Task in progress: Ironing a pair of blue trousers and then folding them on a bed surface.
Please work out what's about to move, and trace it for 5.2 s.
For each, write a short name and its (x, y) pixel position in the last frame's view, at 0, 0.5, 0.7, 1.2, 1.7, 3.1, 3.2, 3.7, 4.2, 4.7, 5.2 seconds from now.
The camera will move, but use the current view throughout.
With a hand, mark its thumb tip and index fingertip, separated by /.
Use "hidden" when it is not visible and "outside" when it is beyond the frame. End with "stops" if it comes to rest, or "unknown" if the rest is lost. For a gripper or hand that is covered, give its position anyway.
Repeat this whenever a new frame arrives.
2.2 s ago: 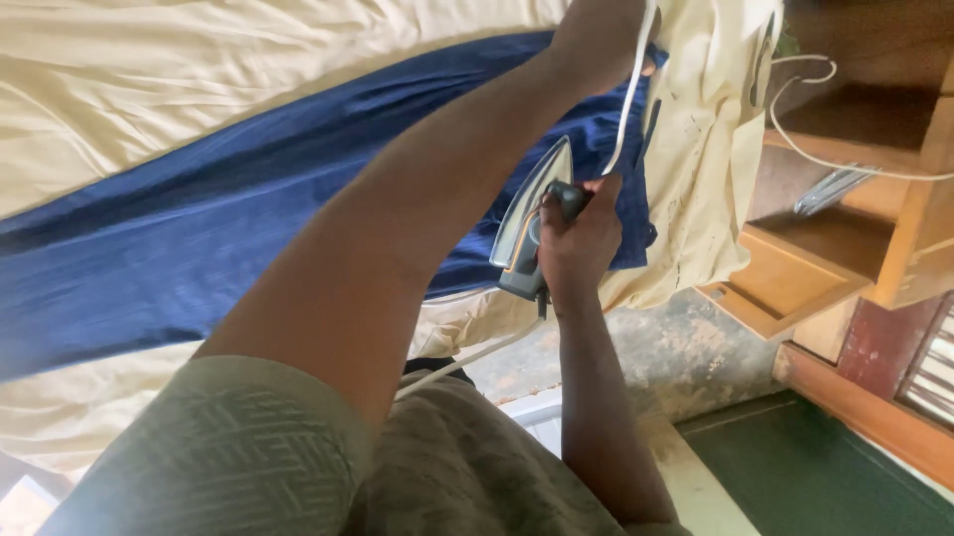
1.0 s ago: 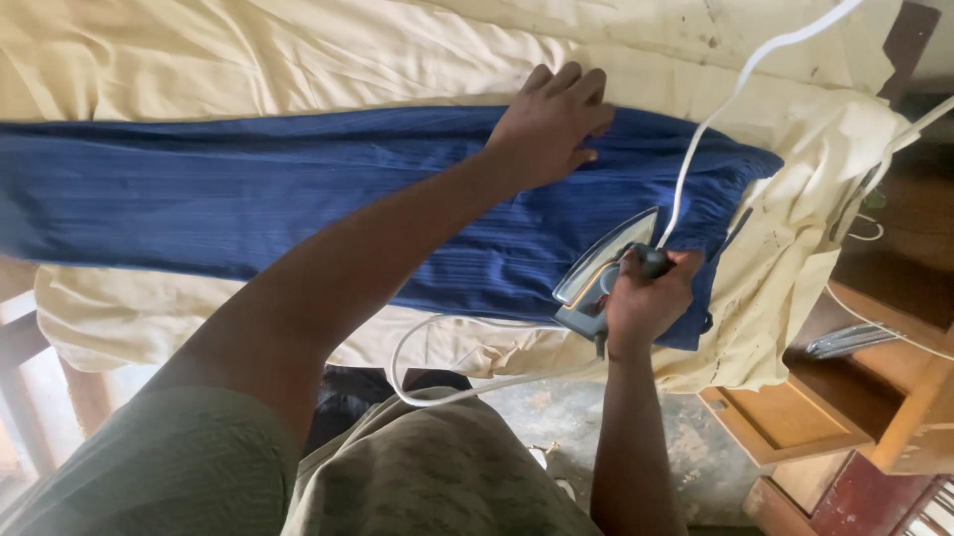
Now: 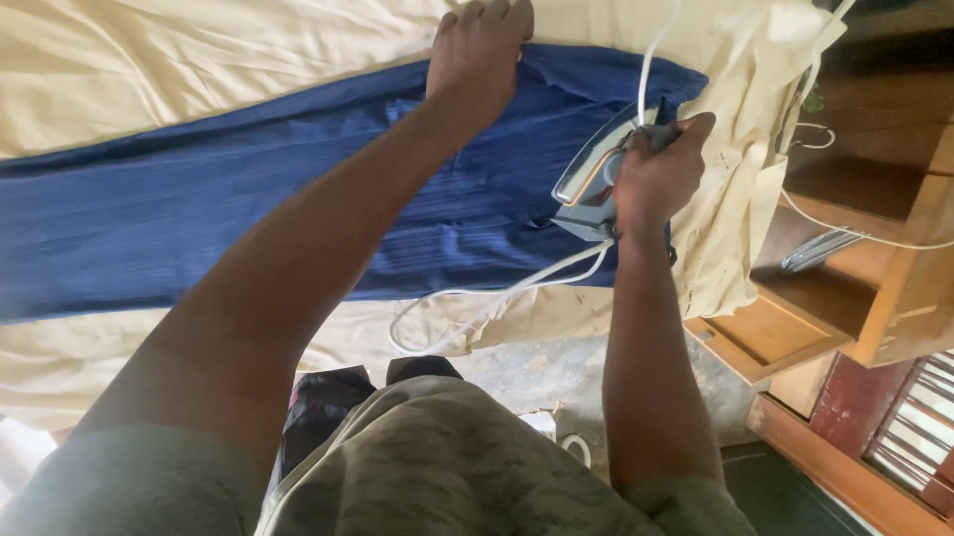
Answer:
grey and silver clothes iron: (604, 171) (593, 139) (541, 166) (539, 151) (478, 123) (464, 128) (432, 146) (258, 98) (245, 151) (289, 158) (234, 167)
blue trousers: (298, 171) (298, 171) (298, 171) (298, 171) (298, 171) (298, 171) (298, 171) (298, 171) (386, 126) (341, 127) (354, 130)
left hand: (515, 48)/(518, 37) (503, 51)/(485, 36) (504, 31)/(488, 28) (442, 56)/(420, 60) (336, 101)/(298, 100) (263, 227)/(257, 212) (266, 224)/(259, 212) (208, 197)/(188, 186) (45, 113)/outside outside (46, 185)/outside
right hand: (630, 137)/(667, 130) (612, 93)/(647, 86) (539, 129)/(569, 114) (540, 127)/(565, 107) (467, 89)/(502, 72) (439, 112)/(464, 86) (411, 126)/(438, 105) (223, 70)/(247, 45) (216, 127)/(234, 107) (269, 138)/(282, 117) (209, 134)/(224, 118)

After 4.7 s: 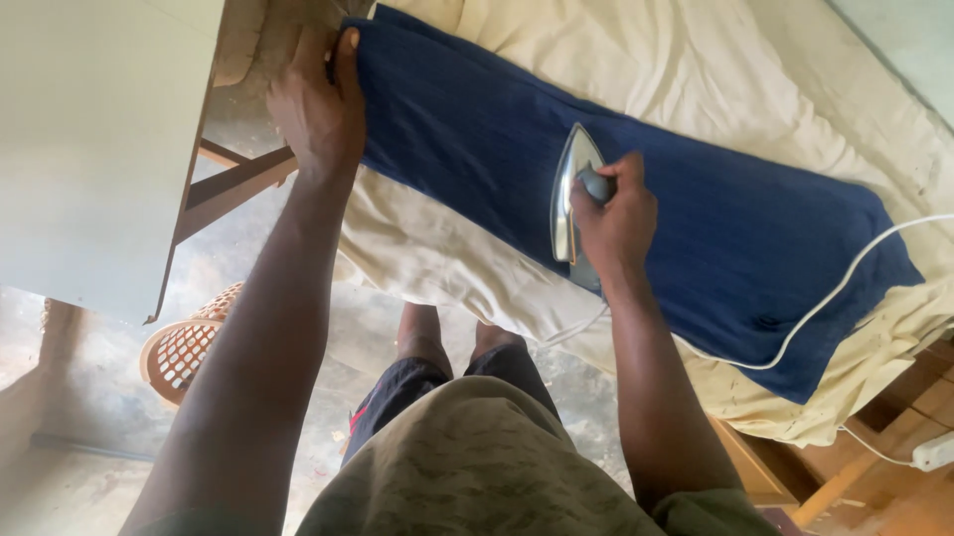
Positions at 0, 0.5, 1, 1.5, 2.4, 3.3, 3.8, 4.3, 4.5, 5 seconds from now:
grey and silver clothes iron: (578, 201) (524, 178) (503, 179) (495, 196) (377, 112) (571, 245) (742, 330) (813, 387) (870, 374) (889, 306)
blue trousers: (641, 208) (620, 206) (641, 250) stops
left hand: (356, 29)/(342, 38) (405, 111)/(374, 25) (352, 89)/(325, 33) (384, 69)/(368, 61) (307, 85)/(264, 41) (563, 216)/(573, 171) (599, 249)/(599, 188) (610, 257)/(610, 200) stops
right hand: (573, 178)/(602, 174) (525, 144)/(552, 144) (498, 157)/(523, 143) (487, 190)/(506, 176) (377, 74)/(402, 64) (584, 228)/(615, 225) (758, 313)/(791, 320) (828, 369)/(857, 370) (890, 357)/(926, 361) (913, 284)/(953, 284)

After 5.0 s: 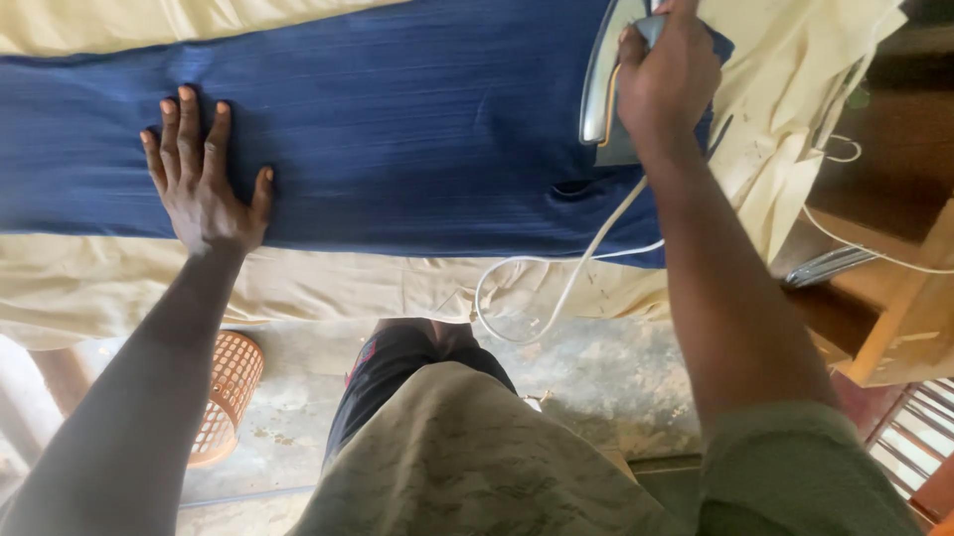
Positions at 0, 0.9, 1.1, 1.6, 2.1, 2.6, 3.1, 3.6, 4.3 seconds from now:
grey and silver clothes iron: (616, 74) (487, 231) (508, 240) (744, 238) (698, 160) (571, 231) (551, 189) (623, 247) (586, 85)
left hand: (269, 168)/(222, 106) (275, 177)/(233, 122) (272, 181)/(245, 129) (500, 223)/(506, 216) (622, 284)/(646, 250) (436, 236)/(446, 229) (469, 151)/(428, 90) (469, 176)/(440, 118) (568, 261)/(562, 260)
right hand: (627, 35)/(656, 13) (470, 269)/(471, 234) (482, 282)/(498, 244) (720, 254)/(750, 231) (663, 199)/(679, 165) (567, 248)/(576, 213) (549, 182)/(565, 161) (624, 241)/(634, 221) (586, 55)/(605, 27)

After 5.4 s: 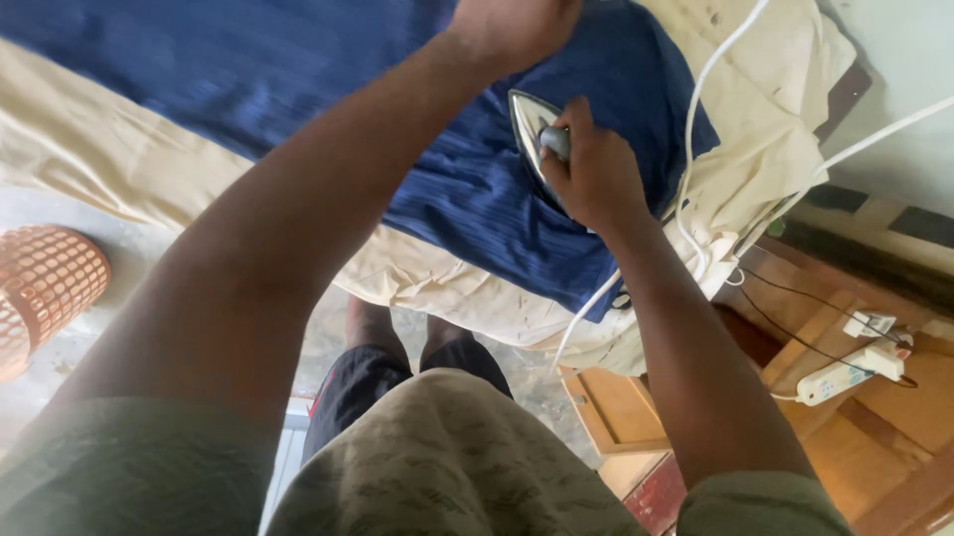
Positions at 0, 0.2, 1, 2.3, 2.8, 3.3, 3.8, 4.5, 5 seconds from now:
grey and silver clothes iron: (544, 146) (587, 153) (682, 196) (628, 245) (813, 347) (802, 359) (806, 326) (846, 346) (846, 346)
blue trousers: (306, 60) (306, 60) (362, 56) hidden (398, 80) (398, 80) (398, 80) (443, 51) (358, 74)
right hand: (545, 143)/(564, 118) (540, 155)/(561, 127) (521, 173)/(530, 168) (475, 224)/(482, 214) (561, 293)/(589, 272) (730, 335)/(735, 344) (683, 331)/(687, 331) (605, 310)/(612, 322) (558, 288)/(585, 294)

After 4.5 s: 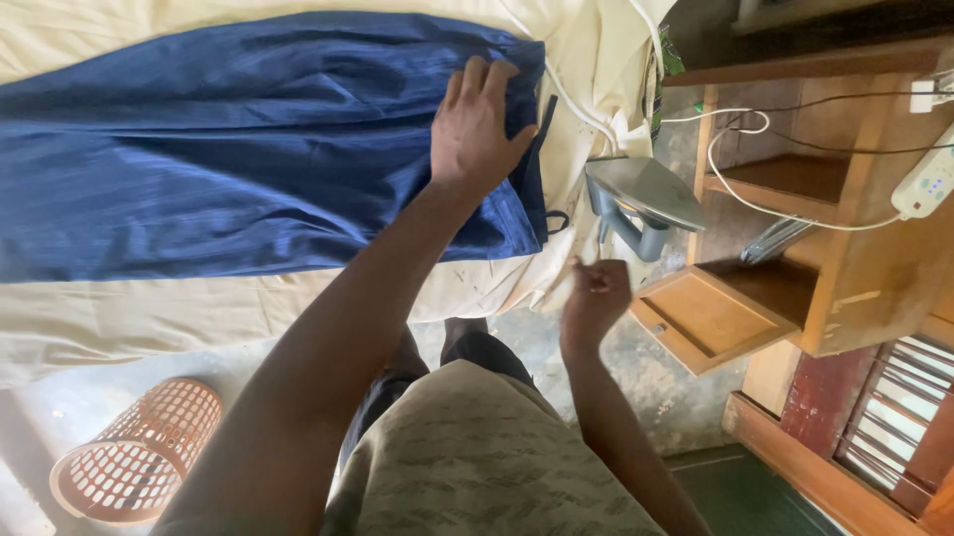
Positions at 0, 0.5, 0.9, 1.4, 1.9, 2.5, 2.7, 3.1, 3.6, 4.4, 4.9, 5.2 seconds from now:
blue trousers: (216, 156) (217, 196) (208, 197) (192, 210) (275, 220) (288, 207) (288, 205) (289, 200) (282, 198) (297, 220) (257, 235) (276, 367)
left hand: (532, 126)/(514, 69) (505, 118)/(501, 95) (508, 93)/(498, 75) (370, 132)/(359, 106) (336, 127)/(323, 123) (259, 134)/(243, 128) (220, 111)/(219, 119) (227, 116)/(208, 112) (212, 121)/(202, 106) (567, 141)/(540, 97) (525, 165)/(505, 148) (347, 365)/(367, 227)
right hand: (573, 260)/(586, 268) (506, 263)/(534, 256) (499, 255)/(529, 246) (472, 148)/(497, 89) (577, 78)/(581, 79) (609, 88)/(604, 86) (595, 93)/(607, 92) (578, 86)/(601, 82) (566, 72)/(595, 60) (568, 257)/(563, 269) (555, 302)/(559, 287) (579, 341)/(606, 312)

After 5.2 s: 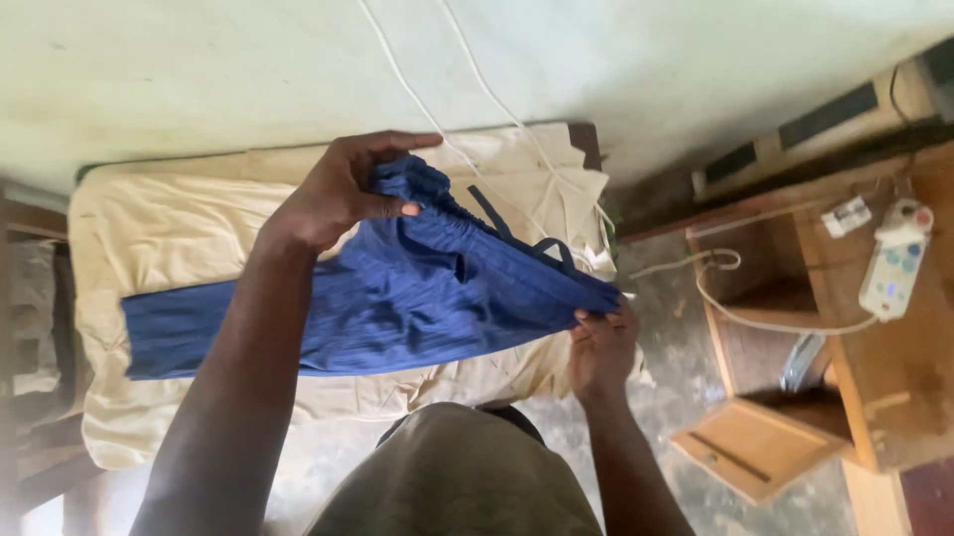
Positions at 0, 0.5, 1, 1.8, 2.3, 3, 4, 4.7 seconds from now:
blue trousers: (373, 305) outside outside outside outside outside (223, 127) (374, 91)
left hand: (420, 215)/(433, 152) outside outside outside outside outside (77, 16)/outside outside
right hand: (582, 315)/(600, 291) (501, 447)/(493, 416) outside outside outside (518, 535)/outside (360, 9)/outside outside

